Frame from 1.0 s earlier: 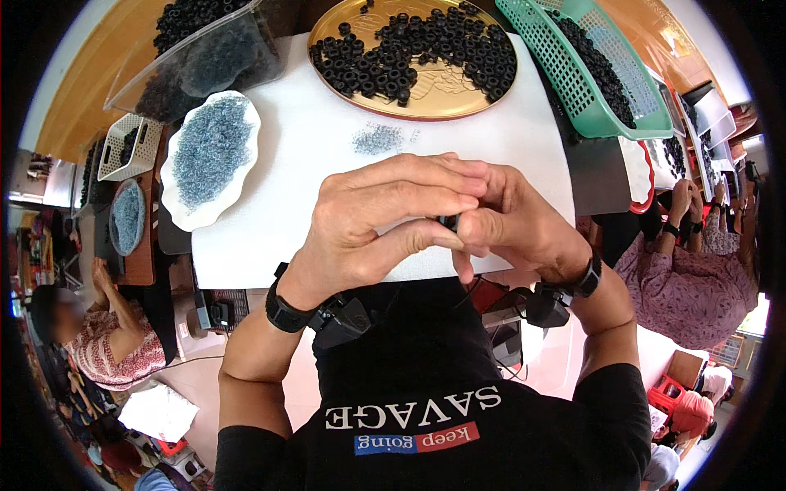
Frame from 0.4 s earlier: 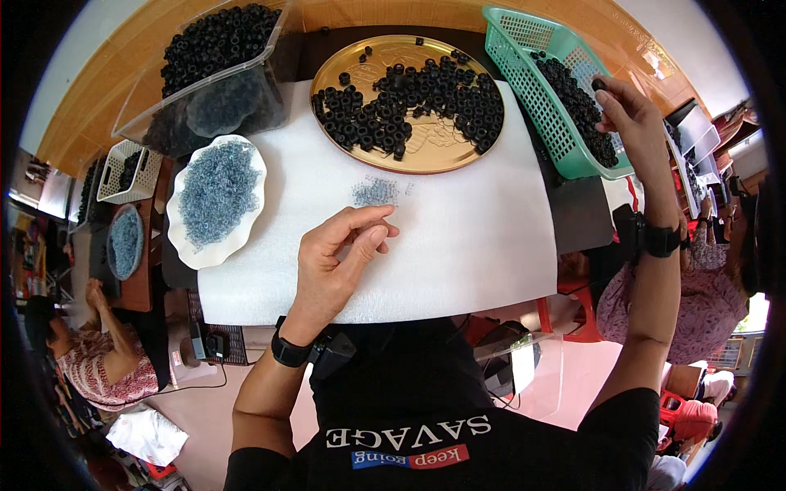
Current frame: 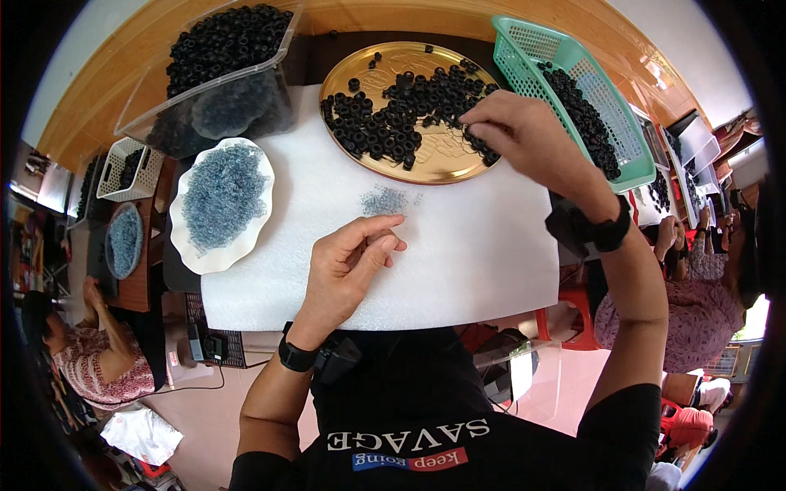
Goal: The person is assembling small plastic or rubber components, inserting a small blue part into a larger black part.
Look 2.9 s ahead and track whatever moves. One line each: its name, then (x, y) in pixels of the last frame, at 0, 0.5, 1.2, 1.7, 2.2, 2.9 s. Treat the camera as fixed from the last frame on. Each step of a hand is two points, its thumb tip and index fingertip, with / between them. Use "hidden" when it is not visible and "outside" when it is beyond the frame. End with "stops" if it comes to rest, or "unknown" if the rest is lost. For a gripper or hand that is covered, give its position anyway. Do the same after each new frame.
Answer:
small black ring: hidden (435, 145) (402, 234) (399, 247) (387, 238) (334, 218)
left hand: (391, 243)/(399, 219) (395, 250)/(406, 224) (399, 251)/(398, 223) (403, 257)/(407, 235) (394, 254)/(392, 232) (338, 232)/(331, 204)
right hand: (481, 130)/(470, 116) (438, 155)/(431, 141) (416, 237)/(394, 204) (408, 248)/(400, 215) (416, 230)/(398, 208) (439, 205)/(434, 196)

